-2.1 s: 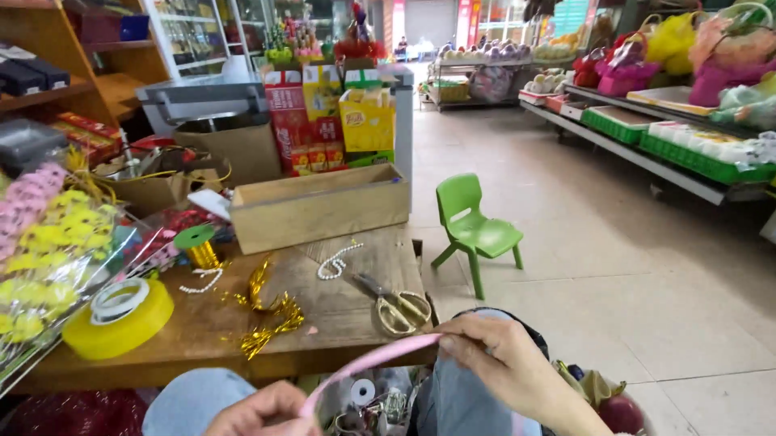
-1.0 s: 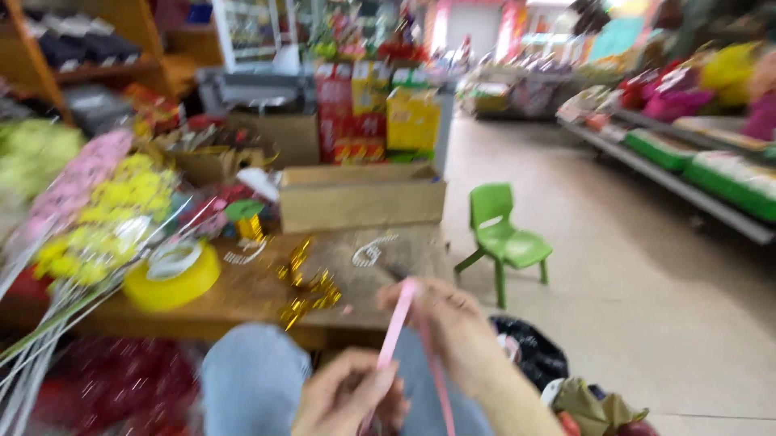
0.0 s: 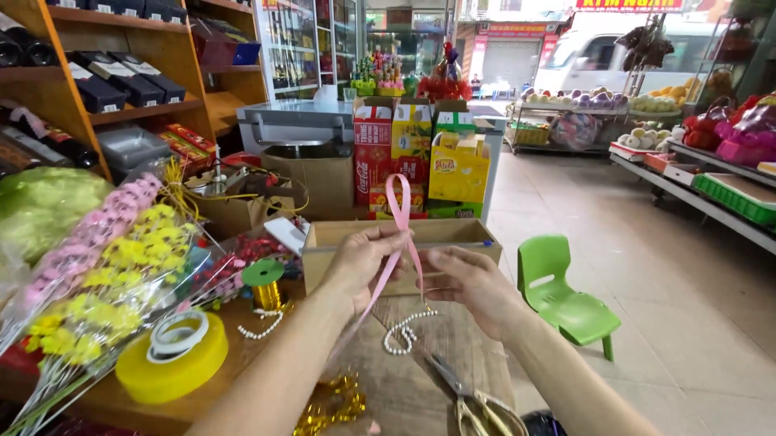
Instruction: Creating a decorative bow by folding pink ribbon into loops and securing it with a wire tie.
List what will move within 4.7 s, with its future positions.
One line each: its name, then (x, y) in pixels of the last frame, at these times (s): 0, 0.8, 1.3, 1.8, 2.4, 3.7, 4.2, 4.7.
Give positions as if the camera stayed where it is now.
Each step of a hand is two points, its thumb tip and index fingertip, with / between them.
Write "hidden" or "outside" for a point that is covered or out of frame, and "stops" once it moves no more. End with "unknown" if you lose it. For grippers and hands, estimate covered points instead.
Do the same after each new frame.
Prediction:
pink ribbon: (401, 233) (417, 301) (386, 298) (393, 305) (432, 309) (428, 302) (415, 306) (420, 311)
left hand: (411, 238)/(405, 237) (424, 307)/(423, 305) (395, 301)/(387, 299) (401, 306)/(397, 303) (434, 318)/(432, 316) (423, 308)/(423, 302) (414, 311)/(413, 309) (418, 316)/(419, 315)
right hand: (430, 250)/(416, 258) (424, 304)/(412, 297) (421, 330)/(418, 321) (503, 321)/(499, 322) (594, 358)/(584, 360) (428, 297)/(427, 304) (424, 306)/(417, 307) (424, 320)/(419, 313)

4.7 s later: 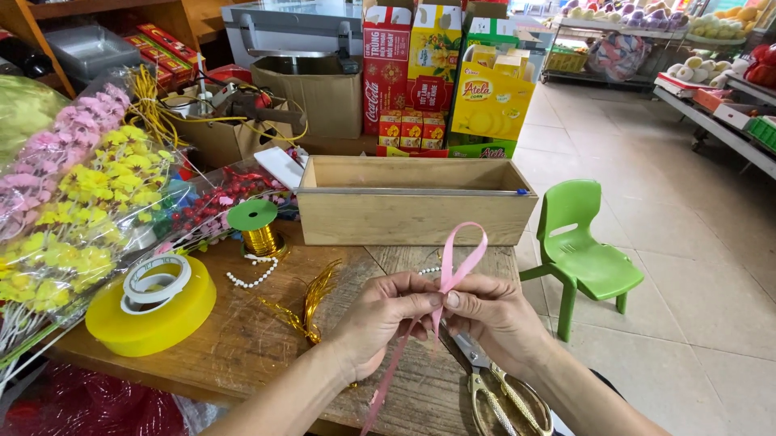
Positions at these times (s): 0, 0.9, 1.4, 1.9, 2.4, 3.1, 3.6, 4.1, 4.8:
pink ribbon: (444, 291) (438, 292) (437, 285) (439, 285) (438, 287) (427, 284) (431, 285) stops
left hand: (443, 299)/(443, 298) (441, 298)/(435, 304) (435, 295)/(436, 295) (435, 292)/(435, 293) (434, 296)/(437, 289) (428, 288)/(431, 290) (432, 287)/(436, 287) (433, 292)/(441, 282) (431, 293)/(443, 282)
right hand: (448, 301)/(442, 290) (443, 290)/(440, 280) (443, 287)/(439, 283) (443, 285)/(438, 285) (443, 287)/(438, 287) (435, 291)/(431, 283) stops

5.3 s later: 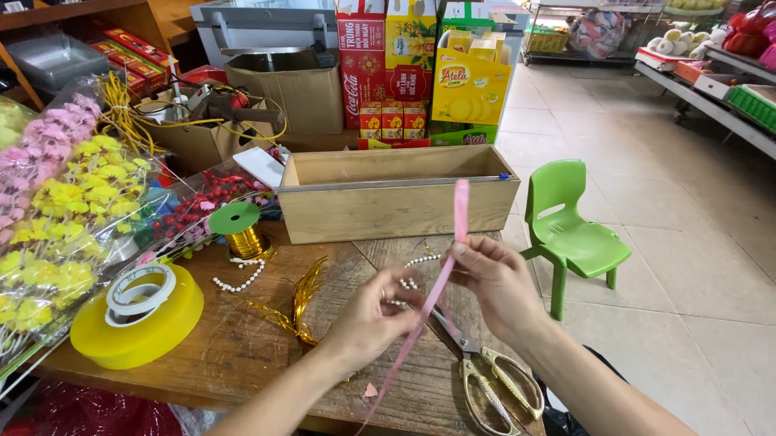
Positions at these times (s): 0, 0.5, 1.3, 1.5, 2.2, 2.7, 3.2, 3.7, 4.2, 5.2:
pink ribbon: (450, 260) (481, 253) (485, 244) (495, 238) (504, 230) (511, 228) (471, 266) (464, 273) (450, 262) (487, 238)
small bundle of gold wire ties: hidden (302, 391) (302, 391) (302, 391) (302, 391) (302, 391) (302, 391) (310, 372) (273, 318) (273, 318)
long bundle of gold wire ties: (298, 306) (298, 306) (298, 306) (298, 306) (298, 306) (298, 306) (298, 306) (292, 312) (314, 267) (314, 267)
left hand: (419, 314)/(414, 274) (405, 355)/(414, 334) (425, 316)/(438, 317) (404, 301)/(419, 299) (378, 278)/(384, 257) (255, 268)/(270, 270) (315, 73)/(317, 108) (295, 358)/(295, 376) (411, 323)/(403, 284) (337, 290)/(333, 287)
right hand: (454, 253)/(455, 259) (490, 234)/(492, 238) (493, 228)/(496, 231) (503, 223)/(504, 224) (514, 216)/(512, 220) (546, 207)/(544, 221) (499, 235)/(501, 233) (478, 244)/(485, 246) (462, 246)/(461, 246) (495, 226)/(493, 230)

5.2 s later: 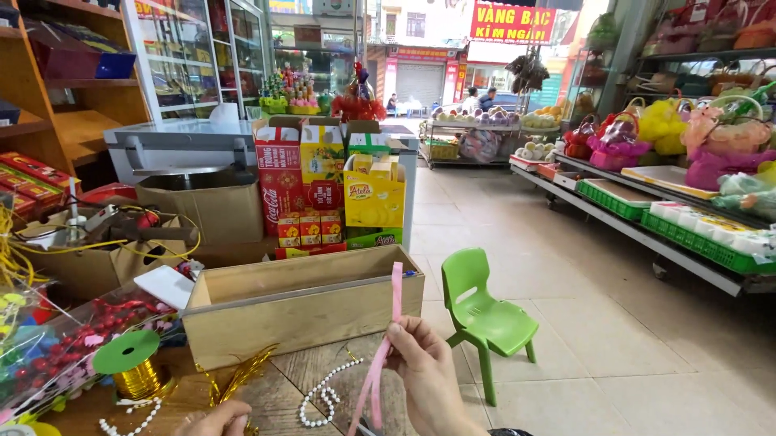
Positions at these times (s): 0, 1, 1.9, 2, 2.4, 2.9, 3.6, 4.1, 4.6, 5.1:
pink ribbon: (387, 342) (385, 346) (361, 370) (365, 367) (365, 367) (328, 395) (323, 397) (315, 408) (319, 400) (316, 401)
left hand: (248, 421)/(243, 418) outside/(285, 429) outside outside outside (219, 421)/(228, 416) (284, 398)/(283, 383) (285, 417)/(290, 390) (294, 420)/(299, 376) (306, 423)/(308, 369)
right hand: (393, 328)/(391, 333) (394, 330)/(393, 331) (364, 349)/(368, 352) (369, 345)/(372, 349) (376, 342)/(379, 346) (332, 384)/(333, 387) (323, 394)/(323, 397) (315, 401)/(314, 404) (318, 401)/(313, 398) (315, 403)/(305, 394)

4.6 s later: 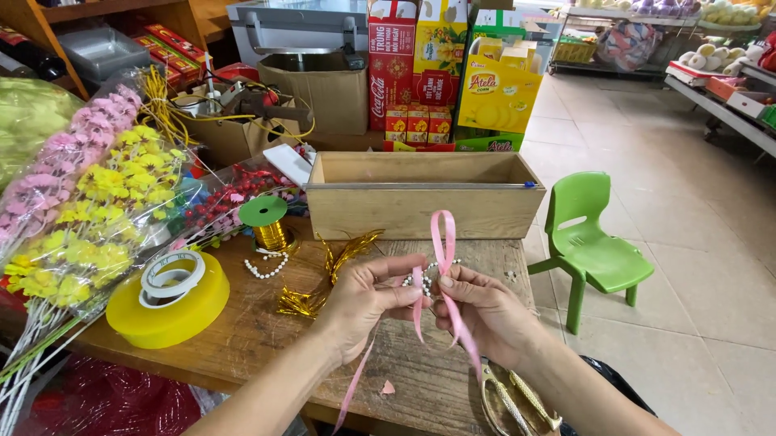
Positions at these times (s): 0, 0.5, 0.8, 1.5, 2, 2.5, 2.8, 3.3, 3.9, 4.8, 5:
pink ribbon: (443, 285) (441, 286) (441, 287) (441, 281) (442, 284) (438, 288) (439, 295) (440, 296) (440, 299) (449, 318) (469, 327)
left hand: (419, 296)/(424, 259) (433, 302)/(435, 255) (434, 303)/(437, 258) (433, 300)/(433, 253) (435, 304)/(436, 253) (435, 310)/(436, 259) (436, 314)/(441, 262) (435, 317)/(439, 261) (434, 322)/(441, 264) (390, 319)/(408, 299) (384, 304)/(395, 288)
right hand: (440, 286)/(435, 282) (438, 287)/(429, 276) (439, 287)/(429, 279) (439, 282)/(431, 275) (441, 285)/(433, 279) (436, 287)/(436, 283) (435, 291)/(432, 277) (437, 295)/(434, 283) (439, 299)/(432, 290) (484, 315)/(475, 311) (461, 347)/(458, 342)

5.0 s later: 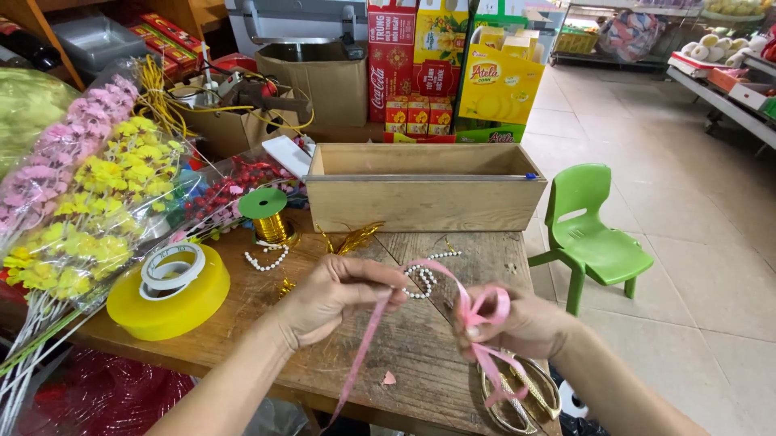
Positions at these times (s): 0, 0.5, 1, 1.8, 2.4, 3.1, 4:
pink ribbon: (470, 317) (445, 292) (446, 289) (454, 274) (489, 260) (527, 250) (560, 236)
left hand: (386, 295)/(397, 279) (422, 310)/(434, 267) (428, 310)/(439, 261) (430, 308)/(455, 262) (425, 311)/(425, 225) (442, 288)/(465, 351) (475, 365)/(457, 335)
right hand: (462, 338)/(460, 333) (436, 300)/(431, 292) (436, 293)/(432, 287) (436, 296)/(438, 292) (479, 259)/(483, 261) (505, 252)/(508, 245) (555, 229)/(565, 224)

